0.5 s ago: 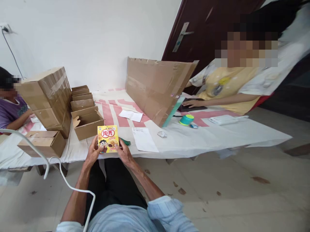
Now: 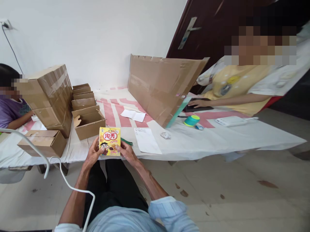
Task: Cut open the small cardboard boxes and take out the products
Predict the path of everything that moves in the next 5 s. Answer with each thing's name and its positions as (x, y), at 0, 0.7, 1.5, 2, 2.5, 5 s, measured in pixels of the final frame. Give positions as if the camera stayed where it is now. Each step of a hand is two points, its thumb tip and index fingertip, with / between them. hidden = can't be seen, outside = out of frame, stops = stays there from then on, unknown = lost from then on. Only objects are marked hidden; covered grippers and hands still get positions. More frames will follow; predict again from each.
yellow snack box: (110, 141) (123, 129) (94, 113) (93, 107) stops
open empty small cardboard box: (90, 123) (90, 123) (96, 136) (91, 131) (92, 133) (96, 129)
left hand: (105, 148)/(101, 136) (83, 132)/(73, 120) (85, 149)/(83, 133) (74, 141)/(77, 137) (75, 140)/(78, 138) (86, 137)/(83, 130)
right hand: (115, 146)/(114, 142) (126, 137)/(129, 135) (98, 118)/(100, 115) (105, 116)/(105, 115) (114, 119)/(110, 119) (109, 136)/(109, 120)

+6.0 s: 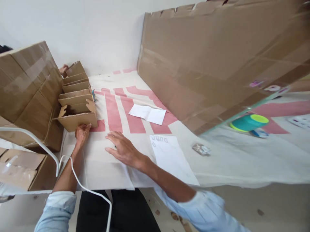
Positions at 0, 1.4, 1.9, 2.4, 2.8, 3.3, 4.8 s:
open empty small cardboard box: (78, 115) (74, 106) stops
left hand: (91, 124)/(90, 131) (96, 122)/(93, 122) (91, 168)/(91, 163) (85, 179)/(88, 175) (86, 178)/(88, 174) (86, 179)/(88, 175) (85, 190)/(88, 187)
right hand: (107, 148)/(104, 139) (129, 156)/(126, 150) (129, 157)/(126, 151) (128, 156)/(125, 149) (152, 165)/(152, 157) (158, 160)/(154, 156) (160, 166)/(154, 158)

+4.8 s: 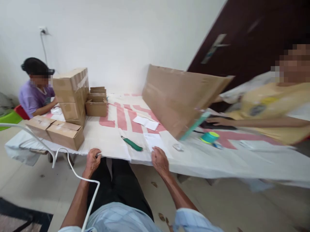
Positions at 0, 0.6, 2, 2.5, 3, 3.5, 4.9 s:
small taped cardboard box: (66, 135) (67, 136) hidden (83, 138) (105, 141) (109, 144) (113, 143)
left hand: (99, 155)/(101, 154) (76, 144)/(69, 135) unknown
right hand: (152, 152)/(149, 149) (133, 150)/(133, 146) (133, 149)/(132, 145) (133, 149)/(132, 145) (134, 149)/(132, 144) (134, 149)/(133, 145) (115, 140)/(111, 139)

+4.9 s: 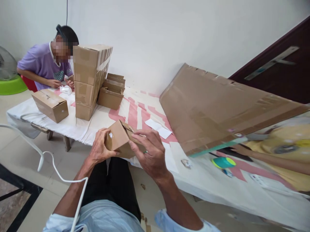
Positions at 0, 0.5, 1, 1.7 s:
right hand: (133, 139)/(129, 137) (119, 135)/(118, 138) (117, 134)/(117, 138) (115, 125)/(117, 129)

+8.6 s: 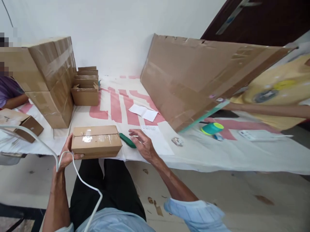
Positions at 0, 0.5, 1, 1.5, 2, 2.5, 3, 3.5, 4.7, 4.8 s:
green utility knife: (127, 140) (127, 140) (127, 140) (125, 139) (128, 126) (96, 139) (89, 139) (97, 138) hidden hidden
small taped cardboard box: (96, 142) (95, 144) (78, 146) (92, 148) (96, 149) (96, 151) (95, 150) (96, 150) (94, 138) (93, 139)
left hand: (84, 154)/(76, 132) (81, 158)/(72, 134) (57, 157)/(55, 137) (76, 159)/(66, 138) (81, 162)/(73, 142) (83, 163)/(75, 142) (83, 163)/(76, 142) (82, 162)/(75, 142) (86, 153)/(74, 128) (85, 155)/(74, 128)
right hand: (132, 137)/(129, 132) (117, 145)/(114, 135) (110, 149)/(106, 141) (126, 142)/(128, 141) (133, 131)/(132, 135) (96, 139)/(100, 141) (91, 137)/(96, 138) (101, 136)/(110, 134) (103, 134)/(101, 131) (101, 135)/(100, 132)

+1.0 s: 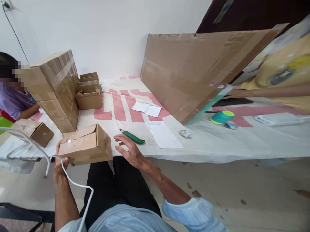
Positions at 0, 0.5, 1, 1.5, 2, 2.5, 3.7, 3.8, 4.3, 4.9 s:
green utility knife: (133, 137) (131, 137) (132, 123) (102, 137) (95, 137) (103, 136) hidden hidden hidden (135, 143)
small taped cardboard box: (86, 146) (99, 147) (103, 147) (103, 149) (102, 148) (103, 148) (100, 137) (99, 138) (101, 139) (104, 138)
left hand: (69, 156)/(65, 140) (85, 157)/(75, 139) (91, 160)/(81, 142) (92, 161)/(84, 142) (92, 161)/(84, 142) (92, 160)/(83, 143) (94, 152)/(82, 130) stops
right hand: (116, 146)/(112, 139) (132, 140)/(134, 139) (137, 128)/(137, 131) (102, 136)/(105, 138) (97, 135)/(102, 136) (106, 134)/(114, 132) (108, 132)/(106, 130) (107, 133)/(105, 132) (113, 148)/(110, 150) (118, 129)/(119, 132)

